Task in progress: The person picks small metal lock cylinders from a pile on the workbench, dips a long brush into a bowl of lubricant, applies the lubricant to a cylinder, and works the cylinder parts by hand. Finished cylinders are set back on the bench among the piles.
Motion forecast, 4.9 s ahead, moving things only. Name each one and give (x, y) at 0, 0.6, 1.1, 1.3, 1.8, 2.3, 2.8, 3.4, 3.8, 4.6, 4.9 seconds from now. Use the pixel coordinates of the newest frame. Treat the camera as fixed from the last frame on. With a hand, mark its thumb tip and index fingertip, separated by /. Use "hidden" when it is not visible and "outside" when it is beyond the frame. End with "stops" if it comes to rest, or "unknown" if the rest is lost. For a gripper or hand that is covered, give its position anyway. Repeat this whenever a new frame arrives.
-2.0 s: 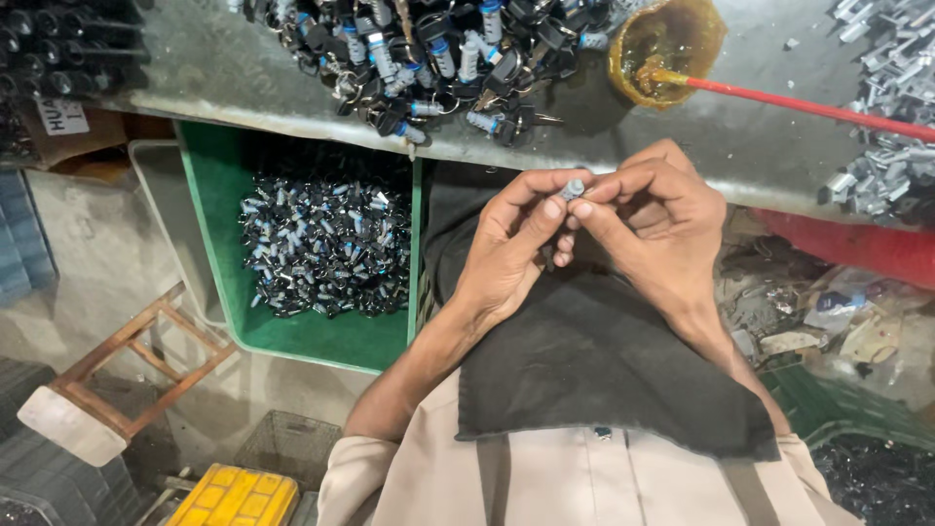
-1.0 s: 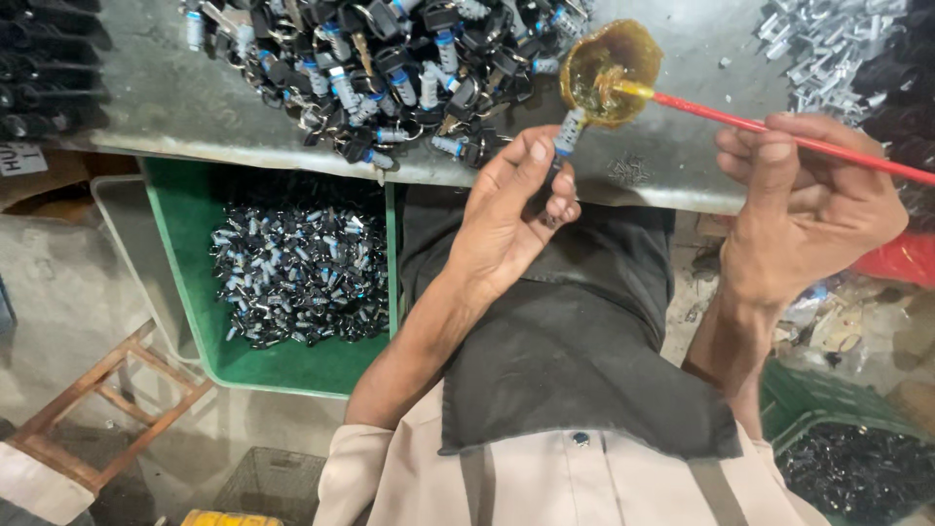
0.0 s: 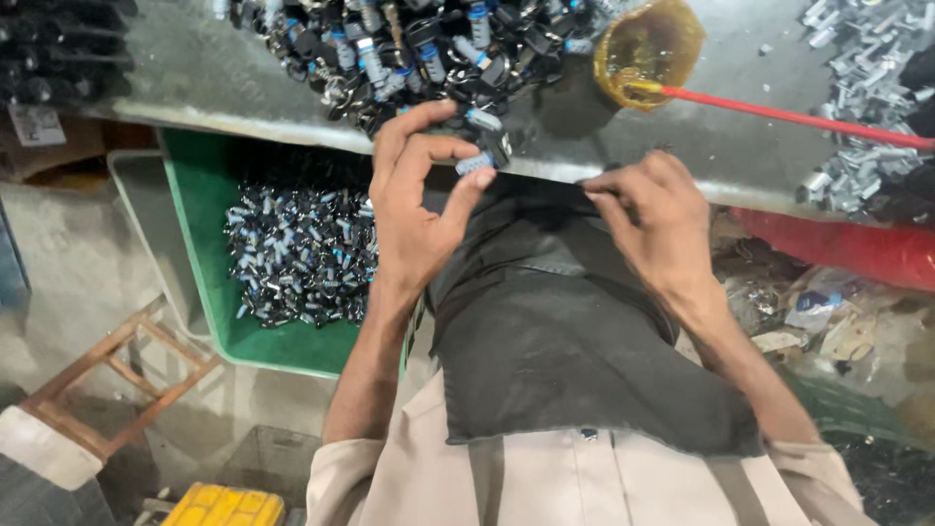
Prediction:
long red brush: (782, 114) (782, 114) (782, 114) (782, 114) (804, 123) (800, 95) (800, 95) (800, 95) (800, 95) (800, 95) (821, 106)
lock cylinder with keys: (476, 162) (564, 191) (570, 201) (579, 202) (583, 116) (520, 229) hidden hidden hidden hidden hidden
lock cylinder with keys: hidden (462, 135) (462, 135) (462, 135) (462, 135) (462, 135) (481, 134) (441, 138) (591, 189) (590, 165) (596, 113)
small silver metal piece: hidden hidden hidden (660, 187) (686, 190) (714, 193) hidden hidden hidden hidden hidden
left hand: (481, 176)/(463, 160) (552, 203)/(564, 186) (557, 209)/(577, 195) (560, 210)/(584, 193) (556, 121)/(585, 112) (513, 237)/(548, 202) (492, 144)/(458, 136) (417, 123)/(457, 133) (583, 203)/(598, 171) (564, 185)/(578, 165) (571, 121)/(592, 111)
right hand: (596, 195)/(597, 182) (576, 204)/(591, 193) (580, 215)/(602, 199) (618, 210)/(668, 148) (830, 121)/(823, 121) (715, 140)/(727, 121) (632, 193)/(642, 167) (636, 206)/(658, 205) (619, 203)/(637, 203) (723, 139)/(799, 90) (843, 104)/(842, 101)

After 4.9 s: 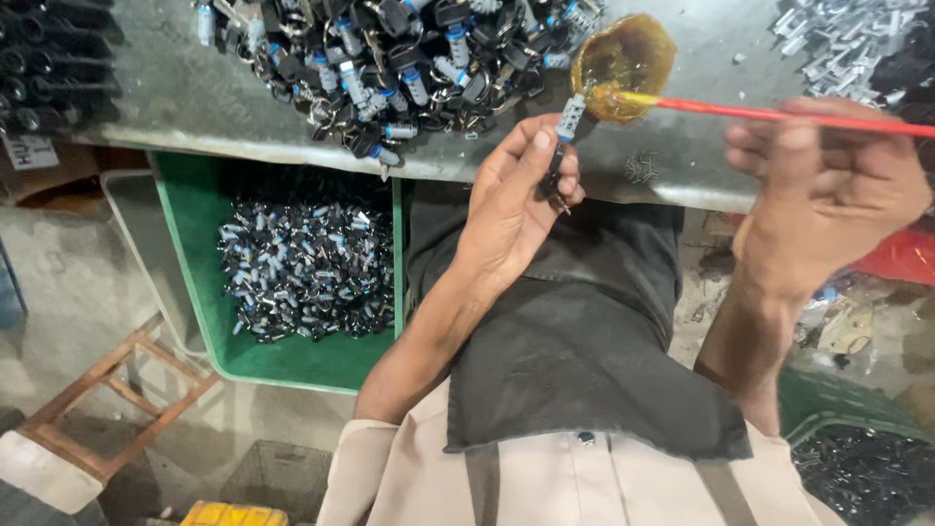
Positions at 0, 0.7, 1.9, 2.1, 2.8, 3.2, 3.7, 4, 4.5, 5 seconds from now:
long red brush: (774, 117) (759, 100) (763, 118) (763, 118) (763, 118) (790, 126) (794, 121) (771, 94) stops
lock cylinder with keys: (567, 127) (449, 267) hidden hidden hidden hidden hidden hidden hidden hidden
lock cylinder with keys: hidden hidden (556, 192) (571, 205) (582, 223) (575, 116) (578, 184) hidden hidden hidden
lock cylinder with keys: (453, 73) (453, 73) (453, 73) (453, 73) (453, 73) (453, 73) (453, 73) (453, 73) (390, 120) (553, 200)
left hand: (543, 136)/(563, 125) (494, 246)/(498, 227) (547, 202)/(560, 178) (565, 207)/(577, 187) (563, 223)/(585, 209) (549, 119)/(572, 112) (570, 208)/(579, 197) (430, 146)/(435, 123) (410, 132)/(385, 110) (545, 210)/(564, 187)
right hand: (795, 114)/(794, 110) (729, 113)/(728, 103) (618, 209)/(629, 197) (610, 217)/(629, 206) (608, 223)/(631, 174) (782, 115)/(789, 108) (794, 108)/(796, 96) (660, 133)/(668, 114) (622, 216)/(618, 183) (624, 215)/(634, 206)

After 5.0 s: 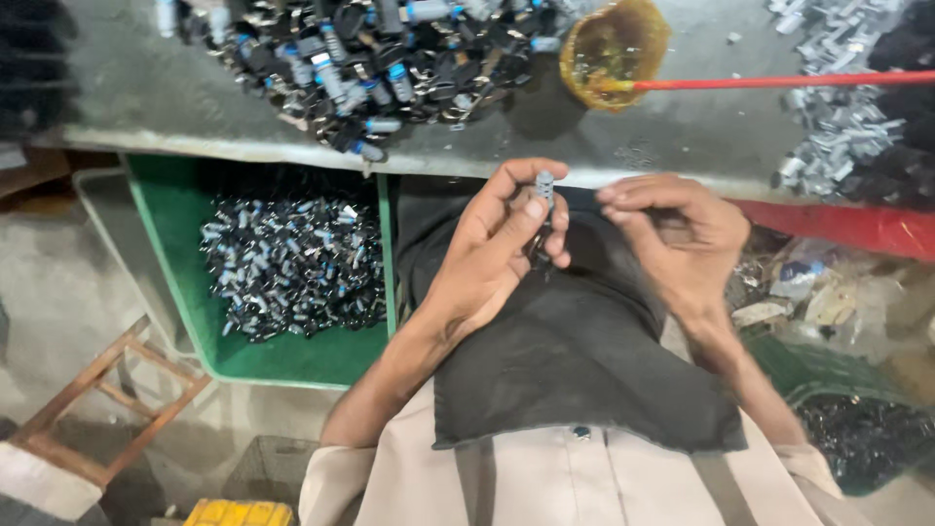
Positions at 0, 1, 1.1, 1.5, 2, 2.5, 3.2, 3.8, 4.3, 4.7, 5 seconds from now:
long red brush: (767, 82) (752, 84) (780, 97) (780, 117) (765, 68) stops
lock cylinder with keys: (544, 194) (565, 131) (565, 111) (558, 128) hidden hidden hidden hidden hidden hidden hidden
lock cylinder with keys: hidden hidden hidden hidden hidden (386, 90) (538, 181) (535, 178) (537, 170) (537, 182) (544, 182)
left hand: (535, 205)/(555, 180) (539, 136)/(559, 125) (533, 120)/(557, 110) (520, 123)/(552, 112) outside (393, 99)/(389, 88) (541, 194)/(551, 187) (558, 180)/(550, 176) (532, 179)/(558, 157) (529, 194)/(544, 165) (530, 194)/(553, 168)
right hand: (615, 206)/(626, 197) (738, 92)/(750, 82) (767, 97)/(772, 90) (781, 114)/(791, 102) (650, 156)/(651, 134) (607, 202)/(608, 164) (595, 200)/(604, 185) (575, 191)/(586, 177) (588, 181)/(599, 171) (554, 199)/(566, 188) (560, 198)/(570, 189)

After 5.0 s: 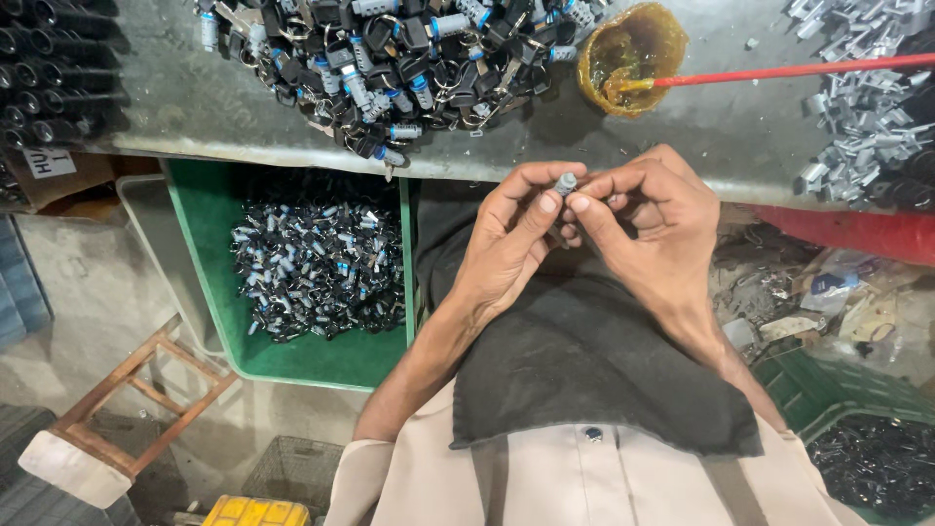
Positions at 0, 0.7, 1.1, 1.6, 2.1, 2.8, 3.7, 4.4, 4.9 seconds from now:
long red brush: (774, 72) (774, 72) (781, 91) (814, 107) (766, 105) (766, 105) (766, 105) (766, 105) (802, 129)
lock cylinder with keys: (564, 186) (570, 193) (573, 122) (578, 120) hidden hidden hidden hidden hidden
lock cylinder with keys: hidden hidden hidden hidden hidden (548, 159) (567, 196) (580, 183) (579, 120)
small silver metal piece: hidden (634, 191) hidden hidden hidden (574, 174) hidden (670, 182) (653, 184)
left hand: (550, 197)/(574, 172) (553, 201)/(579, 174) (554, 135)/(570, 122) (548, 140)/(571, 124) (387, 212)/(374, 196) (530, 169)/(545, 140) (551, 200)/(571, 181) (553, 197)/(570, 174) (549, 128)/(578, 118)
right hand: (580, 202)/(590, 193) (604, 202)/(648, 150) (759, 99)/(777, 81) (820, 98)/(823, 86) (587, 201)/(577, 152) (605, 190)/(616, 177) (577, 211)/(594, 196) (688, 154)/(772, 99) (813, 115)/(808, 118)

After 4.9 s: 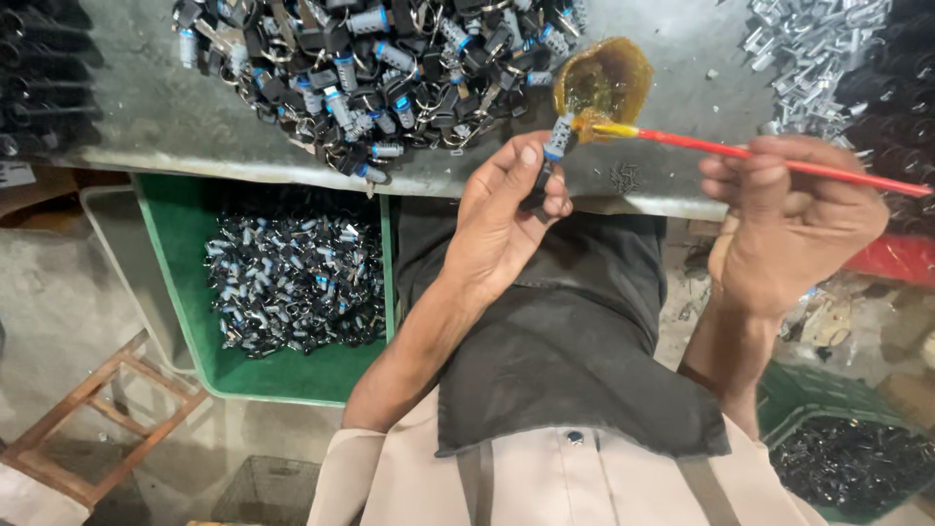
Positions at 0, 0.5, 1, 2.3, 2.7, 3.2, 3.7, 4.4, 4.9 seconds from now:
long red brush: (760, 158) (732, 131) (732, 131) (784, 148) (755, 102) stops
lock cylinder with keys: (557, 145) (410, 266) (452, 258) (482, 305) hidden hidden hidden hidden hidden
lock cylinder with keys: hidden hidden hidden hidden hidden (514, 182) (521, 213) (551, 195) (559, 207)
small silver metal piece: (627, 206) (615, 207) (605, 208) hidden hidden hidden hidden hidden (609, 212)
left hand: (528, 152)/(556, 142) (395, 270)/(428, 237) (430, 265)/(448, 246) (480, 311)/(483, 284) outside (509, 172)/(541, 190) (553, 224)/(550, 226) (552, 206)/(576, 177) (549, 219)/(564, 199)
right hand: (769, 146)/(765, 147) (618, 205)/(622, 169) (593, 223)/(592, 184) (754, 144)/(784, 147) (677, 185)/(696, 173) (587, 215)/(595, 201) (569, 233)/(580, 218) (578, 212)/(595, 202) (571, 221)/(586, 211)

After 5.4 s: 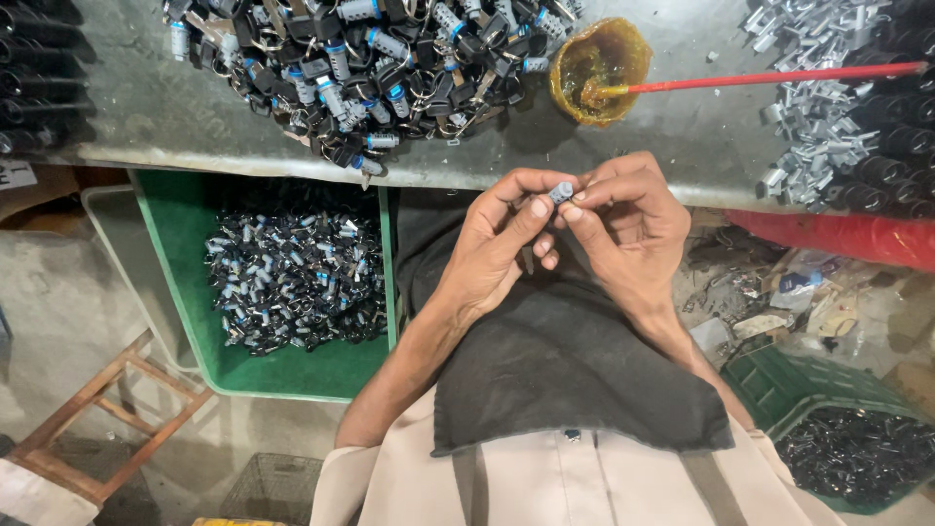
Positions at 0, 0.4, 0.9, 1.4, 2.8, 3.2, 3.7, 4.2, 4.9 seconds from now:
long red brush: (763, 79) (763, 79) (731, 90) (761, 126) (705, 140) (705, 140) (705, 140) (705, 130) (723, 115)
lock cylinder with keys: (560, 194) (562, 198) (547, 141) (551, 132) hidden hidden hidden hidden hidden
lock cylinder with keys: hidden hidden hidden hidden (345, 78) (541, 189) (554, 213) (549, 138) (469, 209)
left hand: (545, 203)/(566, 186) (545, 205)/(569, 191) (527, 150)/(540, 140) (524, 143)/(547, 133) (361, 93)/(345, 72) (534, 209)/(547, 179) (540, 222)/(562, 199) (525, 146)/(538, 137) (445, 213)/(480, 185)
right hand: (572, 207)/(586, 200) (565, 212)/(589, 193) (708, 97)/(724, 85) (739, 109)/(739, 109) (576, 196)/(588, 189) (558, 202)/(575, 193) (559, 228)/(587, 209) (706, 129)/(717, 120) (668, 152)/(669, 128)

